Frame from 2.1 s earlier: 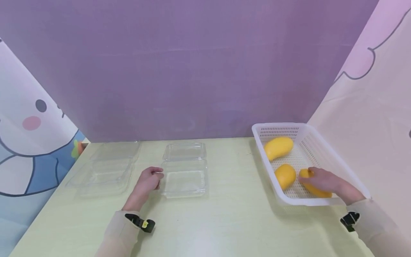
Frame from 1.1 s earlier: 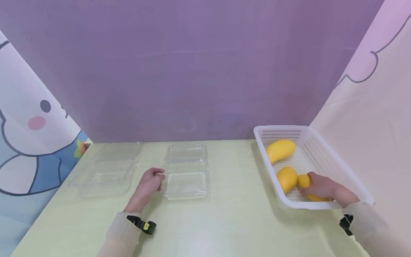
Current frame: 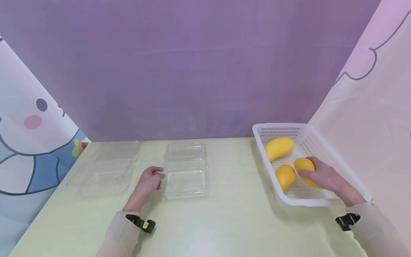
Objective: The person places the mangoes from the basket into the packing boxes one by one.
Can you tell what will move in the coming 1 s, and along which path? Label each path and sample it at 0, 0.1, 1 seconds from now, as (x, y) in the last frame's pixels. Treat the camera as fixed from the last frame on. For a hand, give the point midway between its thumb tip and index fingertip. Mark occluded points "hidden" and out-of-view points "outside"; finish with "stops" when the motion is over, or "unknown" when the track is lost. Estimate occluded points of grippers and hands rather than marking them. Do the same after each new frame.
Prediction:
yellow mango: (308, 172) (307, 172) (290, 162)
right hand: (303, 165) (302, 164) (286, 157)

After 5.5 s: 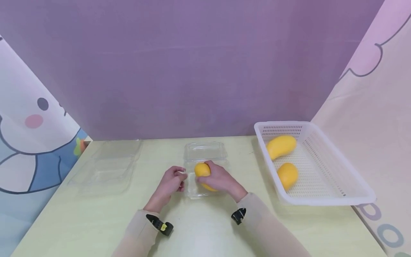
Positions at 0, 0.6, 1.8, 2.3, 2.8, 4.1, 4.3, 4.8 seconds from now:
right hand: (198, 172) (196, 176) (195, 177) (195, 175) (197, 170) (230, 154) (237, 152) (253, 149)

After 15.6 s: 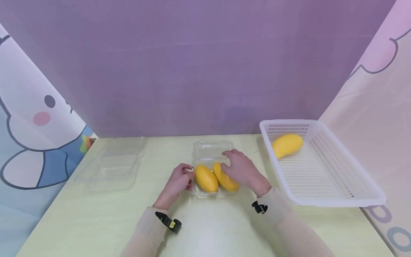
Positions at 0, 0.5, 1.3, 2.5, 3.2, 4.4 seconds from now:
right hand: (220, 159) (226, 149) (231, 151) (234, 146) (236, 137) (241, 137)

